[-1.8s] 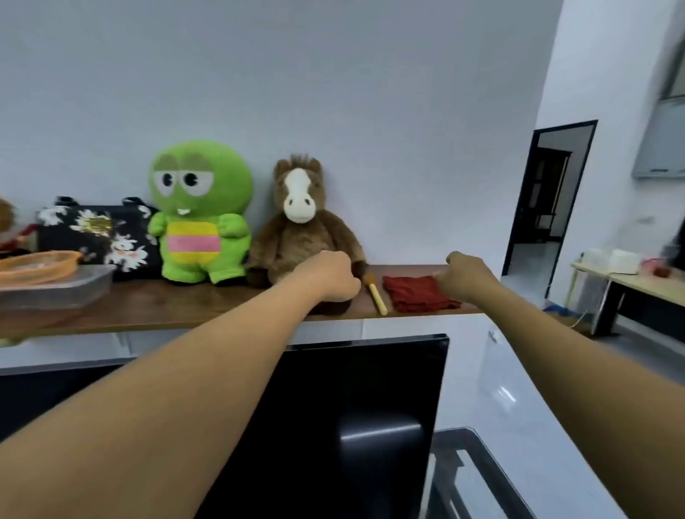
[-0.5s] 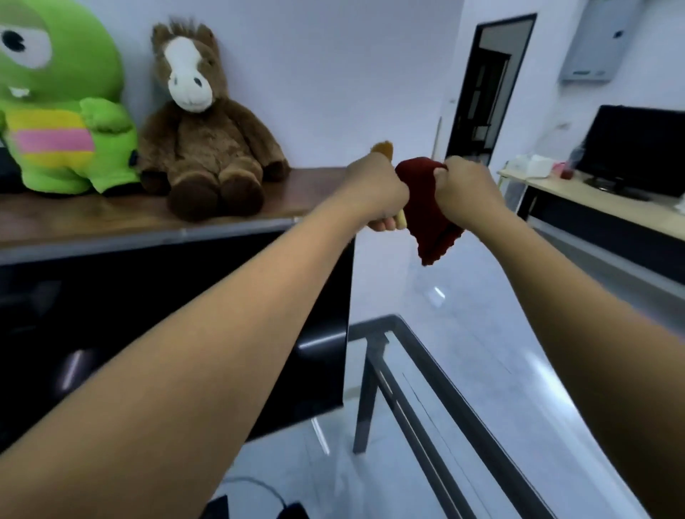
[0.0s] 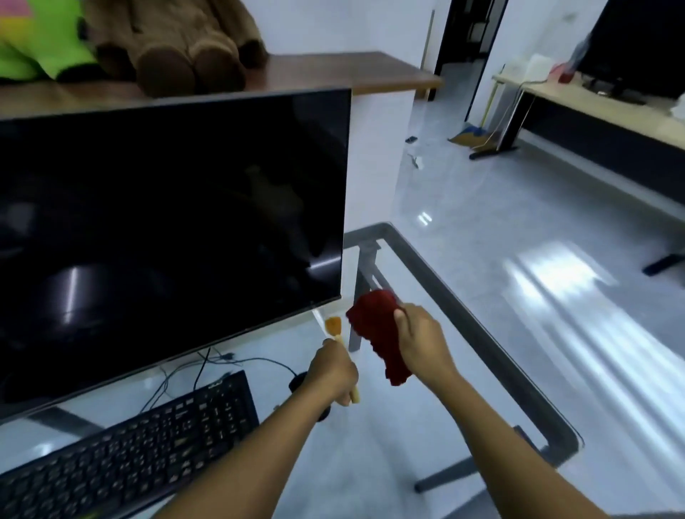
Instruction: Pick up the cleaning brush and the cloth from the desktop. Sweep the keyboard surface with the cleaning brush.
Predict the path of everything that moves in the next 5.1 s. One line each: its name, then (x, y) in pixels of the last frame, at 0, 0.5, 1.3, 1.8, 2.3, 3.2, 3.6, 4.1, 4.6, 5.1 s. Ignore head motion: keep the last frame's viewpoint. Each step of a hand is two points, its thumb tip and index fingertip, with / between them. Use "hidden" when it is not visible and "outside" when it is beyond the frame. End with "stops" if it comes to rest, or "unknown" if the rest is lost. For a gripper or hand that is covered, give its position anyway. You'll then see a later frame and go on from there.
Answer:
small brush with wooden handle: (340, 348) (347, 379) (260, 367) (75, 448) (68, 444) (12, 471) outside (30, 483) (38, 493) (39, 462)
dark red cloth: (381, 330) (380, 370) (396, 363) stops
left hand: (341, 371)/(333, 359) (357, 388)/(344, 386) (153, 421)/(151, 403) outside outside outside outside outside outside outside
right hand: (402, 307)/(395, 320) (398, 354)/(404, 353) (275, 370)/(274, 359) (74, 440)/(75, 440) (64, 450)/(54, 454) (9, 457)/outside outside (32, 470)/(24, 480) (42, 488)/(15, 505) (26, 461)/(22, 471)

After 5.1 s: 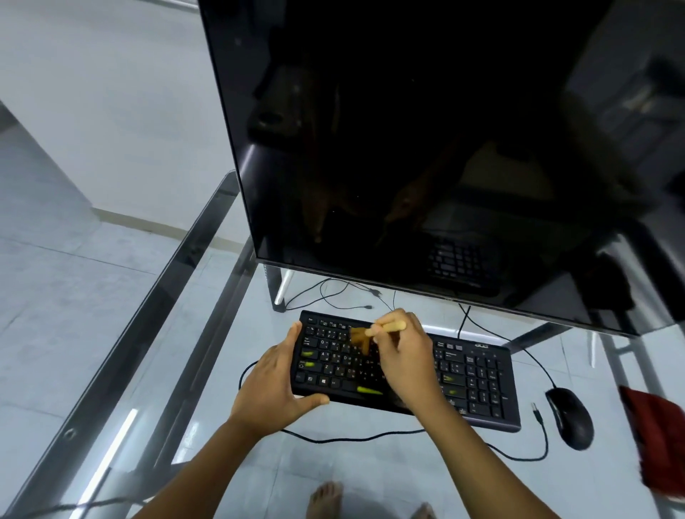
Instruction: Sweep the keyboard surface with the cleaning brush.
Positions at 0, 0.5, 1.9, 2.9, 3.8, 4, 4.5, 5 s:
small brush with wooden handle: (378, 331) (348, 312) (435, 334) (462, 372) (528, 356) (514, 361) (542, 399) (538, 380)
left hand: (331, 395)/(294, 320) (329, 388)/(293, 320) (326, 347)/(305, 312) (377, 361)/(369, 326) (450, 390)/(422, 331) (443, 382)/(417, 325) (446, 380)/(423, 331) (442, 411)/(425, 330)
right hand: (374, 326)/(373, 332) (349, 312)/(342, 317) (438, 336)/(429, 339) (467, 367)/(460, 370) (529, 358)/(522, 359) (521, 360)/(517, 364) (545, 396)/(543, 401) (546, 371)/(539, 377)

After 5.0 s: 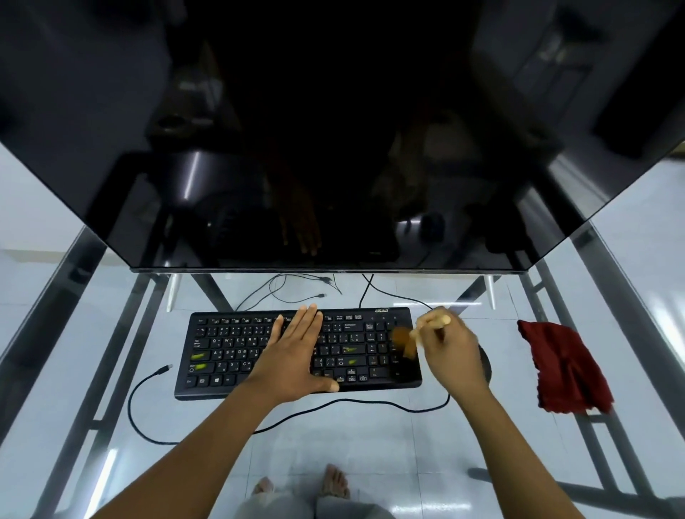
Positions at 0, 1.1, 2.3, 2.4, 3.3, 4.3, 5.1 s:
small brush with wooden handle: (420, 332) (410, 358) (419, 358) (434, 336) (405, 326) (392, 323) (337, 354)
left hand: (341, 382)/(319, 307) (348, 388)/(332, 305) (347, 387)/(326, 306) (348, 387)/(327, 305) (350, 390)/(327, 306) (347, 386)/(324, 307) (319, 382)/(281, 311)
right hand: (427, 322)/(420, 329) (415, 341)/(417, 351) (422, 331)/(426, 344) (436, 321)/(437, 333) (415, 317)/(409, 324) (398, 319)/(395, 323) (342, 340)/(339, 346)

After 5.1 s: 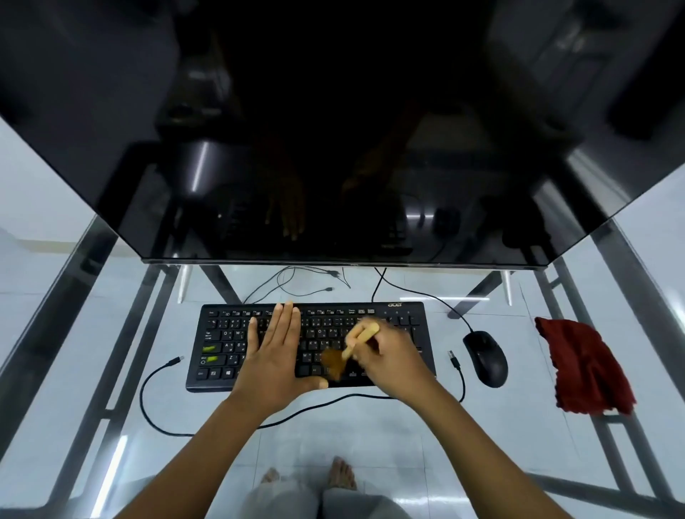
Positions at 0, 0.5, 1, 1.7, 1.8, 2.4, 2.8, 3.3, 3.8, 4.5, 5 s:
small brush with wooden handle: (351, 349) (329, 348) (328, 310) (258, 322) (272, 288) (206, 304) (246, 290) (245, 325) (225, 334) (253, 319) (212, 311)
left hand: (332, 377)/(293, 304) (263, 374)/(215, 303) (244, 383)/(194, 324) (236, 374)/(191, 321) (236, 373)/(190, 322) (234, 373)/(185, 321) (233, 373)/(182, 320) (240, 381)/(190, 321) (240, 385)/(190, 324) (240, 384)/(195, 325) (239, 383)/(189, 323)
right hand: (357, 335)/(353, 341) (334, 334)/(330, 342) (332, 303)/(327, 307) (262, 307)/(257, 312) (274, 283)/(266, 287) (208, 291)/(206, 299) (250, 285)/(242, 289) (245, 320)/(241, 323) (218, 322)/(219, 329) (254, 311)/(247, 316) (215, 299)/(213, 307)

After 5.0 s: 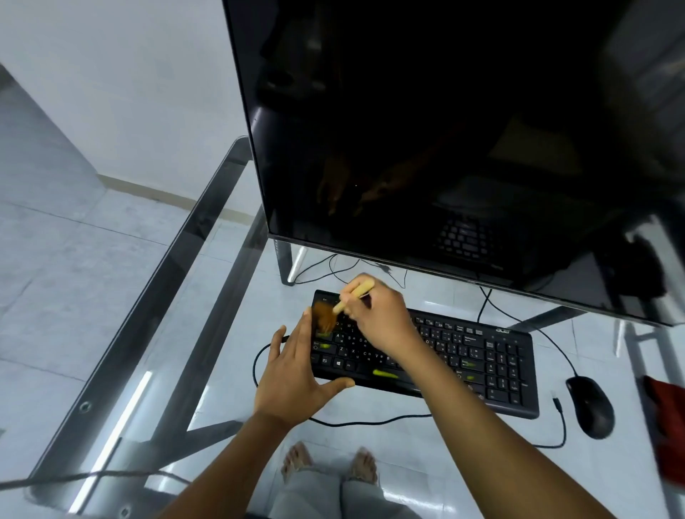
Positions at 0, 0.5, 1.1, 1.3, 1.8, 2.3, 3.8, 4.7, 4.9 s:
small brush with wooden handle: (344, 304) (386, 310) (418, 319) (396, 340) (415, 309) (460, 334) (484, 342) (565, 361) (574, 373)
left hand: (356, 378)/(311, 308) (354, 379)/(310, 309) (357, 378)/(311, 308) (358, 379)/(312, 309) (363, 371)/(317, 307) (415, 387)/(393, 305) (449, 394)/(424, 308) (484, 406)/(452, 317) (484, 407)/(453, 317)
right hand: (347, 292)/(345, 300) (390, 306)/(383, 309) (422, 316)/(414, 316) (401, 336)/(395, 336) (417, 308)/(410, 307) (464, 333)/(458, 330) (490, 332)/(488, 338) (562, 364)/(556, 361) (573, 374)/(566, 372)

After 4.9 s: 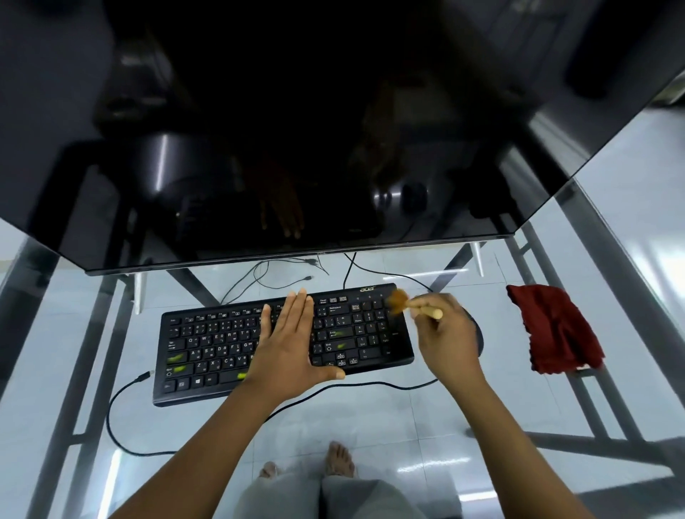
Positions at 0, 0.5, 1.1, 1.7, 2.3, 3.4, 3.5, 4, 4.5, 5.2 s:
small brush with wooden handle: (414, 308) (411, 323) (400, 324) (376, 351) (393, 298) (398, 280) (385, 304) (403, 320) (408, 320) (382, 285)
right hand: (416, 310)/(406, 310) (420, 315)/(412, 321) (403, 319)/(396, 322) (380, 334)/(376, 340) (396, 287)/(391, 294) (401, 278)/(395, 282) (389, 295)/(386, 301) (407, 305)/(405, 312) (412, 305)/(410, 312) (383, 284)/(375, 285)

